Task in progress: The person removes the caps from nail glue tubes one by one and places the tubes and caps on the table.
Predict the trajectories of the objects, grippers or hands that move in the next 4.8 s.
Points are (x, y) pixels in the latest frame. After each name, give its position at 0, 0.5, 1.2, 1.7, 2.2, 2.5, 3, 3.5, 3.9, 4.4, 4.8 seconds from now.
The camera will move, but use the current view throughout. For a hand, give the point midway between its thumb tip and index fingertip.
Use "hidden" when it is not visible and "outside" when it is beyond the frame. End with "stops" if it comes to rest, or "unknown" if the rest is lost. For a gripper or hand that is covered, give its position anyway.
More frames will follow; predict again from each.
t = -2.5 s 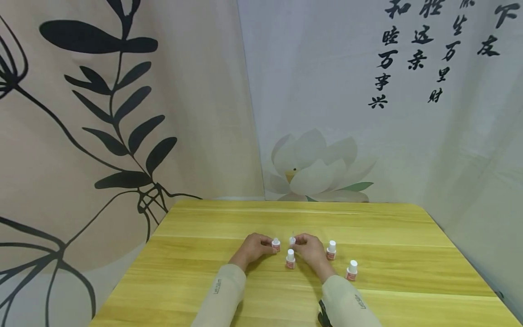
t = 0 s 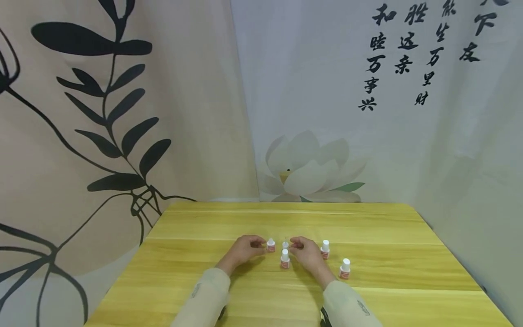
left hand: (262, 247) (254, 239) (265, 248) (273, 252) (278, 252) (279, 252) (281, 253) stops
right hand: (285, 245) (290, 243) (282, 257) (278, 260) stops

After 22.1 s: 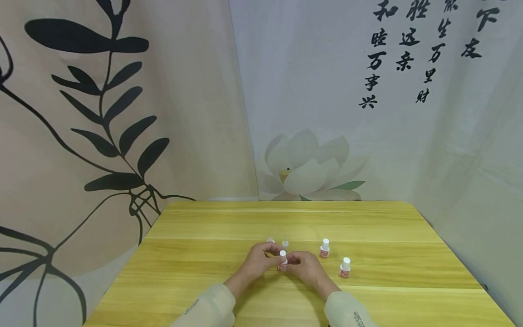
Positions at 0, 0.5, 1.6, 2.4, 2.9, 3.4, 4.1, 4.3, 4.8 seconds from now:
white nail glue cap with brush: (283, 253) (282, 249) (276, 243) (269, 242) stops
left hand: (280, 255) (280, 251) (273, 243) (267, 243) stops

